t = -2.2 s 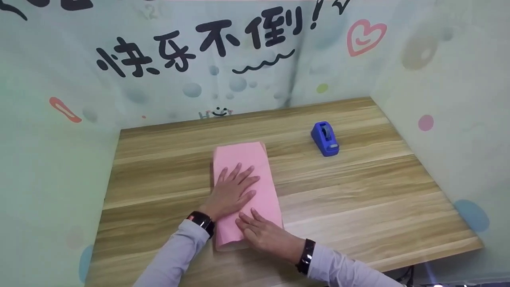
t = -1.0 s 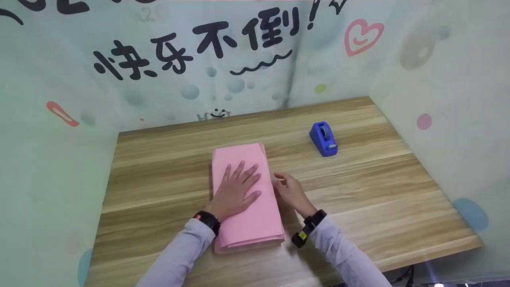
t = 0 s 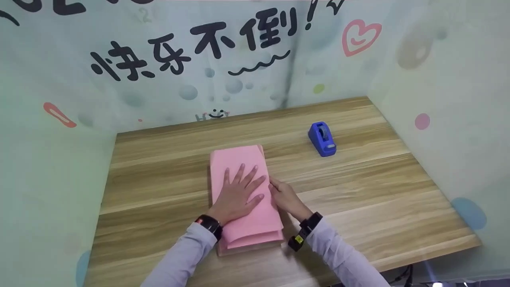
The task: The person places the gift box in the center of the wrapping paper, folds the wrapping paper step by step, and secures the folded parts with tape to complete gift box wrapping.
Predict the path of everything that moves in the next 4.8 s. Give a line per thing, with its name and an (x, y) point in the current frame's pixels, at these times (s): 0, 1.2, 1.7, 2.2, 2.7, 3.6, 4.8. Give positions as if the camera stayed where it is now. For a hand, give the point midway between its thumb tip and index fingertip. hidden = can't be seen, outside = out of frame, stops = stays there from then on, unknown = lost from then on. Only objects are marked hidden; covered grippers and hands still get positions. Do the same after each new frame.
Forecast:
right hand: (267, 173) (327, 139) (329, 145) (330, 149) (330, 143) (342, 150) (339, 160)

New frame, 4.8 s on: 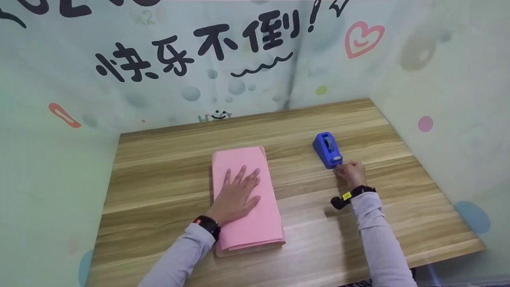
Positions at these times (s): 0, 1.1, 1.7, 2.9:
strip of clear tape: (336, 165) (271, 181) (269, 183) (269, 185)
right hand: (341, 162) (271, 173) (268, 174) (268, 179)

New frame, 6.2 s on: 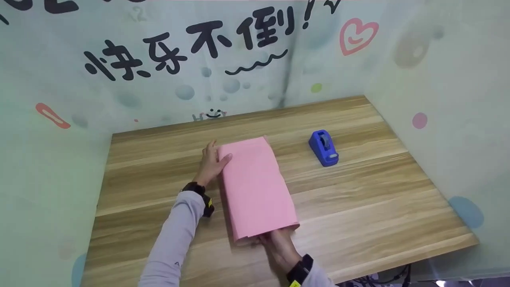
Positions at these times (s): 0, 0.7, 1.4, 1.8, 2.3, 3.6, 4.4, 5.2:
gift box in pink wrapping paper: (256, 187) (256, 187) (254, 180) (254, 178) stops
left hand: (223, 143) (235, 180) (242, 185) (246, 191) (237, 194) (283, 186) stops
right hand: (258, 218) (277, 177) (268, 179) (269, 185) (271, 188) (281, 195) (286, 214) (285, 206)

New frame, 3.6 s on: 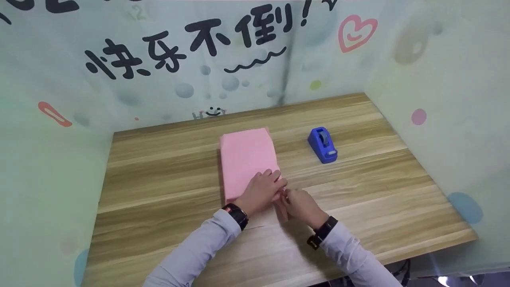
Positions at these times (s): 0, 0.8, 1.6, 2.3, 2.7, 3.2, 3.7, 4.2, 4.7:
left hand: (282, 182) (283, 179) (282, 180) (283, 177) (266, 174) (227, 195) (227, 199) (226, 214) (219, 209)
right hand: (280, 192) (285, 210) (284, 202) (284, 209) (269, 180) (258, 181) (236, 186) (233, 187) (249, 186)

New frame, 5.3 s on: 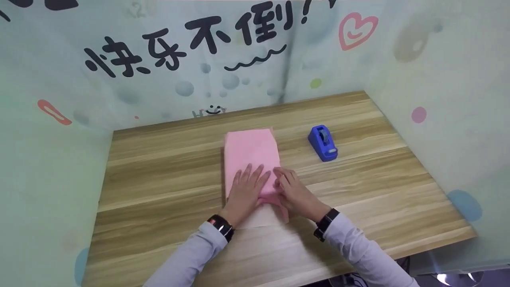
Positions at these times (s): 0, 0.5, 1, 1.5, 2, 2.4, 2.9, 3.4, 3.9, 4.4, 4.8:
right hand: (276, 182) (279, 191) (272, 182) (277, 181) (278, 182) (278, 181) (286, 198) (286, 199) (285, 202) (270, 217) (277, 212)

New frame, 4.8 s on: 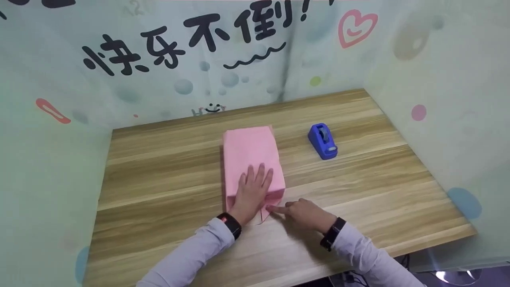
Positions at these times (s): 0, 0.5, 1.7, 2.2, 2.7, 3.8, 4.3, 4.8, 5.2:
left hand: (267, 180) (269, 179) (266, 179) (263, 179) (217, 183) (228, 191) (232, 189) (230, 194) (226, 207)
right hand: (277, 210) (287, 198) (271, 216) (267, 177) (263, 178) (253, 188) (249, 190) (255, 189) (256, 190)

